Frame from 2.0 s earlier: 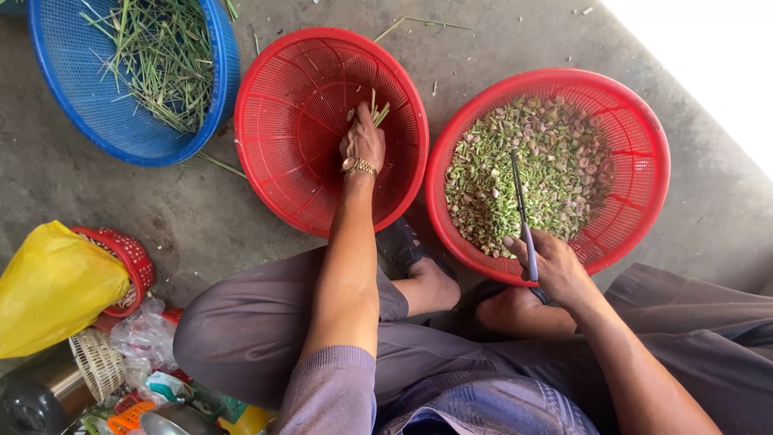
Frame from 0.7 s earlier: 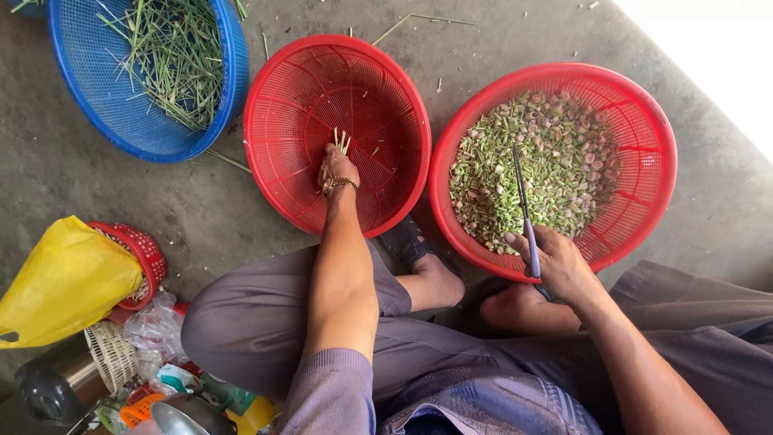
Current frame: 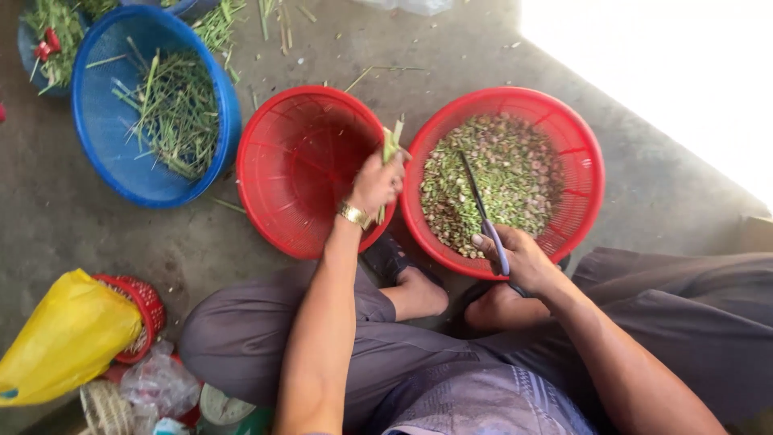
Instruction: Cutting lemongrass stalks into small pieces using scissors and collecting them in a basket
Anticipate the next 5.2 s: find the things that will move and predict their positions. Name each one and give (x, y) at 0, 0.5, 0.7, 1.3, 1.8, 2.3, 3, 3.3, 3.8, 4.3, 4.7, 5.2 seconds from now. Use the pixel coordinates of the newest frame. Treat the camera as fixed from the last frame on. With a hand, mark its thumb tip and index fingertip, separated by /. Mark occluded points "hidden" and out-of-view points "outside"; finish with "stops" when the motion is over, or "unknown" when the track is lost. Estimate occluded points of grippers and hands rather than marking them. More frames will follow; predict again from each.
purple-handled scissors: (486, 220) (497, 242) (494, 240) (485, 242) (485, 236) (482, 247) (478, 250) (478, 246) (474, 251) (522, 214) (495, 228) (509, 220)
bunch of lemongrass stalks: (388, 167) (436, 215) (440, 217) (438, 225) (436, 220) (442, 223) (446, 226) (445, 219) (446, 229) (464, 226) (445, 202) (450, 210)
left hand: (397, 153)/(405, 158) (453, 201)/(466, 203) (454, 207)/(464, 211) (456, 212)/(463, 211) (452, 203)/(457, 206) (459, 220)/(453, 229) (463, 237)/(450, 242) (458, 232)/(451, 227) (457, 247)/(455, 244) (471, 233)/(484, 229) (462, 205)/(464, 194) (467, 211)/(463, 208)
right hand: (475, 241)/(489, 260) (494, 264)/(504, 273) (485, 266)/(500, 285) (482, 260)/(490, 273) (483, 252)/(489, 274) (470, 266)/(493, 284) (471, 273)/(488, 289) (470, 262)/(485, 279) (468, 277)/(486, 290) (489, 242)/(495, 247) (488, 246)/(491, 261) (485, 249)/(496, 259)

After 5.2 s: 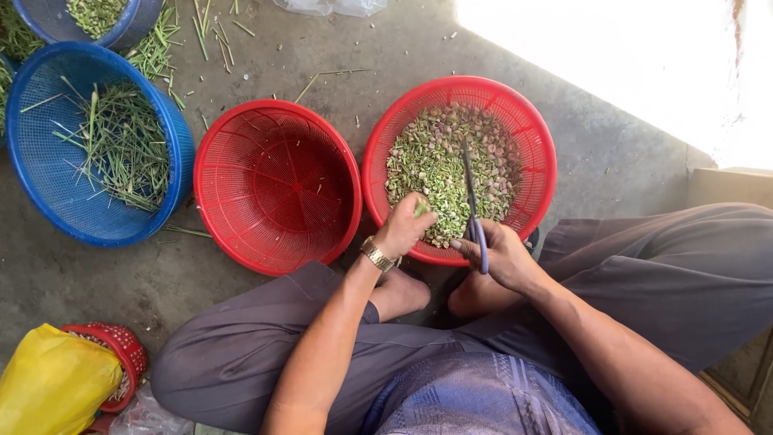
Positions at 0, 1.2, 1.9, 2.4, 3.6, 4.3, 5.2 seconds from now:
purple-handled scissors: (473, 215) (468, 213) (485, 205) (482, 206) (452, 241) (475, 208) (468, 224)
bunch of lemongrass stalks: (418, 213) (450, 245) (450, 250) (417, 215) (419, 221) (438, 243) (434, 264)
left hand: (434, 212)/(430, 209) (468, 276)/(467, 228) (454, 256)/(450, 254) (426, 206)/(433, 220) (431, 218)/(426, 232) (449, 239)/(444, 247) (452, 252)/(453, 251)
right hand: (454, 249)/(468, 256) (459, 260)/(468, 255) (459, 242)/(468, 240) (467, 223)/(470, 242) (445, 254)/(462, 270) (452, 246)/(458, 233) (456, 258)/(471, 255)

